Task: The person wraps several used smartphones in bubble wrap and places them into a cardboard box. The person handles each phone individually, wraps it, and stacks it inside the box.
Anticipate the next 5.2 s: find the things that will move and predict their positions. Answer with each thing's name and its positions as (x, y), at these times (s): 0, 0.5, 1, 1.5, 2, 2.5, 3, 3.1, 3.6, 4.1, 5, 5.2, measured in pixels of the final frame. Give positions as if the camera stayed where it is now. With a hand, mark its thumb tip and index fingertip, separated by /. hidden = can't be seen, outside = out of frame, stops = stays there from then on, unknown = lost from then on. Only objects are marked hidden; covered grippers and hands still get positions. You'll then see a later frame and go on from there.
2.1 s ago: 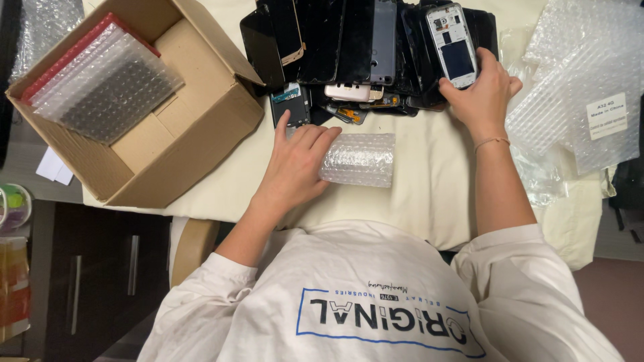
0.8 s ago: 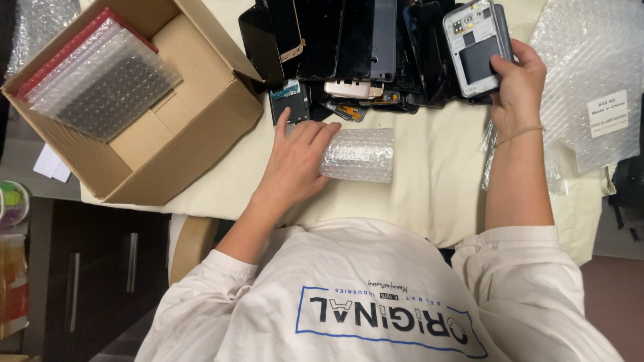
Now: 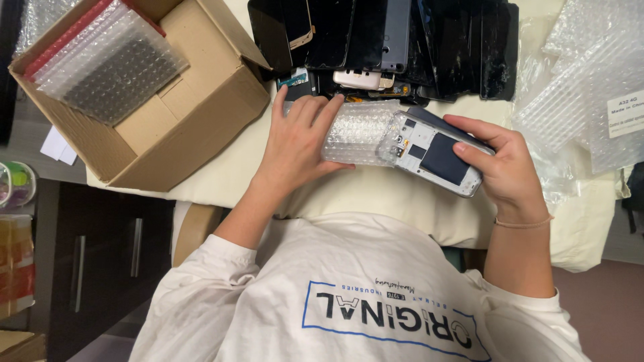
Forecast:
white backless smartphone: (435, 153) (423, 158) (399, 150) (384, 142) (371, 145) (365, 148) (361, 148) (360, 147) (361, 151) (370, 146) (239, 134) (82, 93)
clear bubble wrap pouch: (344, 131) (356, 143) (358, 142) (354, 139) (358, 142) (363, 146) (369, 150) (368, 149) (368, 152) (375, 146) (241, 132) (86, 90)
left hand: (355, 170)/(340, 97) (358, 175)/(354, 108) (361, 162)/(367, 107) (360, 159)/(361, 105) (365, 162)/(370, 108) (373, 168)/(375, 115) (376, 170)/(379, 117) (375, 170)/(377, 117) (374, 169)/(384, 119) (356, 155)/(353, 113) (185, 143)/(188, 152) (51, 122)/(56, 128)
right hand: (453, 147)/(448, 120) (439, 135)/(427, 128) (425, 125)/(433, 107) (437, 149)/(434, 142) (415, 154)/(418, 141) (420, 154)/(421, 146) (401, 155)/(402, 137) (401, 155)/(401, 137) (398, 158)/(398, 141) (409, 144)/(414, 125) (336, 85)/(336, 87) (189, 30)/(184, 27)

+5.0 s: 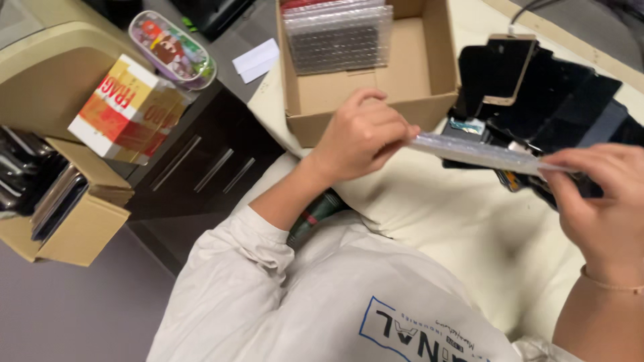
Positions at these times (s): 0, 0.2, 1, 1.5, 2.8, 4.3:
white backless smartphone: (473, 153) (387, 58) (345, 65) (351, 60) (333, 59) (333, 59)
clear bubble wrap pouch: (475, 153) (391, 58) (347, 63) (354, 56) (332, 55) (332, 55)
bubble wrap pouch with white label: hidden hidden hidden hidden outside (569, 215)
left hand: (417, 133)/(405, 139) (315, 56)/(317, 63) (290, 53)/(295, 62) (296, 56)/(301, 45) (537, 274)/(541, 265) (520, 264)/(585, 219)
right hand: (548, 160)/(550, 162) (454, 51)/(456, 48) (392, 41)/(388, 46) (392, 49)/(400, 29) outside (525, 275)/(554, 248)

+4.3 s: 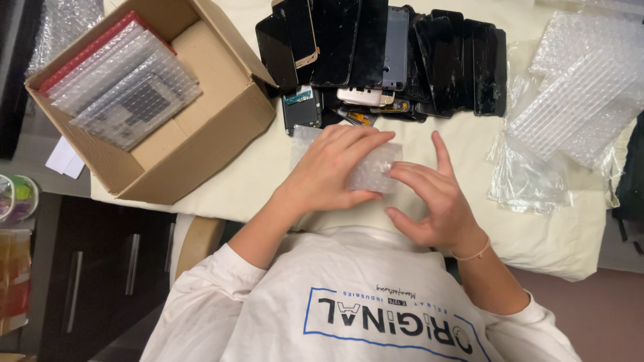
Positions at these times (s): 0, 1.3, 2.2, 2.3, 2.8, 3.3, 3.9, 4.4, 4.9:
bubble wrap pouch with white label: (344, 159) (334, 145) (331, 135) (330, 136) (347, 143) (321, 145) (311, 146) (311, 148) (303, 144)
cracked black phone screen with orange flex cable: (439, 63) (440, 69) (442, 144) (436, 146) (418, 152) (409, 175) (403, 164) stops
left hand: (378, 199)/(391, 136) (331, 176)/(330, 119) (334, 165)/(326, 107) (334, 165)/(326, 108) (339, 185)/(349, 109) (354, 189)/(339, 100) (357, 196)/(333, 100) (348, 194)/(322, 105) (327, 192)/(318, 112)
right hand: (383, 208)/(387, 174) (461, 106)/(461, 116) (479, 159)/(474, 157) (476, 160)/(473, 154) (459, 168)/(461, 158) (439, 187)/(446, 180) (453, 169)/(414, 164) (451, 169)/(414, 161) (436, 172)/(421, 164)

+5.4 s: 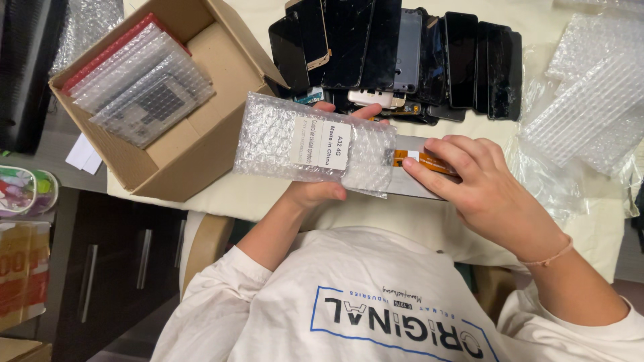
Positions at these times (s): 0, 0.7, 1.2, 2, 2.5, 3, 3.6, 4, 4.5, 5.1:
bubble wrap pouch with white label: (315, 145) (323, 140) (385, 131) (393, 150) (400, 156) (402, 164) (310, 130) (153, 111) (159, 108) (158, 105)
cracked black phone screen with orange flex cable: (404, 165) (388, 150) (410, 136) (397, 151) (402, 157) (403, 164) (311, 131) (153, 112) (161, 111) (160, 109)
left hand: (341, 196)/(334, 110) (363, 166)/(338, 105) (369, 174)/(336, 128) (340, 144)/(353, 132) (348, 154)/(356, 149) (352, 157)/(359, 156) (219, 158)/(239, 155) (97, 142)/(102, 142) (102, 131)/(115, 133) (103, 124)/(111, 128)
right hand: (455, 168)/(409, 165) (445, 159)/(443, 165) (452, 150)/(465, 141) (448, 154)/(454, 148) (450, 154)/(456, 152) (454, 161)/(456, 161) (379, 108)/(384, 110) (193, 74)/(190, 74) (186, 82)/(188, 79) (183, 80)/(178, 73)

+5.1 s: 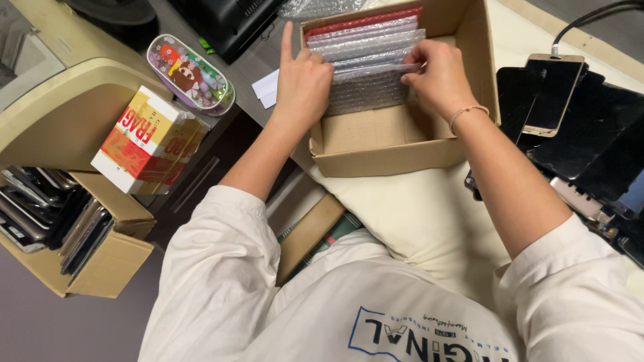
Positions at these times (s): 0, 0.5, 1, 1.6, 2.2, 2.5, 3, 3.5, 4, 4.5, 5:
clear bubble wrap pouch: outside outside outside outside outside (618, 287) (572, 263) (562, 260) (571, 265) (573, 248) (586, 251)
left hand: (315, 79)/(318, 86) (405, 145)/(406, 116) (518, 251)/(523, 240) (549, 279)/(555, 268) (619, 357)/outside (555, 301)/(640, 257) (509, 267)/(573, 225) (500, 261)/(561, 225) (509, 270)/(572, 225) (506, 261)/(579, 207) (519, 258)/(599, 205)
right hand: (404, 78)/(408, 72) (464, 134)/(465, 109) outside outside (539, 320)/outside (587, 330)/(610, 322) (610, 329)/(615, 297) outside outside outside outside

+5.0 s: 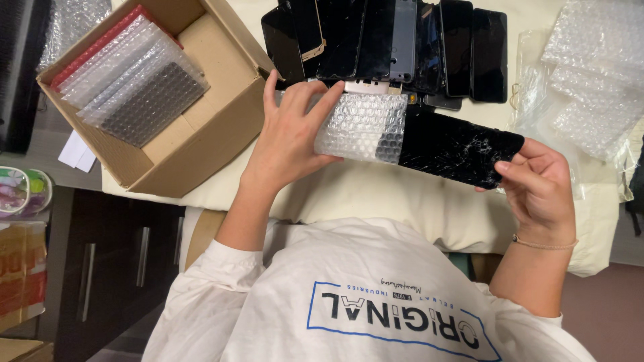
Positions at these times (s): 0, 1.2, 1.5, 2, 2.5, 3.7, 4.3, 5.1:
clear bubble wrap pouch: (347, 126) (316, 124) (302, 116) (306, 117) (315, 119) (315, 125) (327, 118) (377, 103)
shattered black phone screen: (451, 145) (397, 161) (393, 159) (392, 166) (394, 175) (381, 146) (381, 143) (395, 113)
left hand: (342, 161)/(340, 84) (363, 176)/(329, 84) (348, 172)/(314, 79) (344, 170)/(321, 82) (337, 158)/(330, 86) (359, 160)/(342, 94) (358, 136)/(350, 104) (350, 128)/(347, 120)
right hand: (497, 166)/(491, 145) (437, 175)/(410, 168) (435, 171)/(407, 168) (444, 189)/(387, 165) (438, 215)/(393, 184) (427, 156)/(419, 158) (417, 160)/(417, 158) (431, 135)/(438, 127)

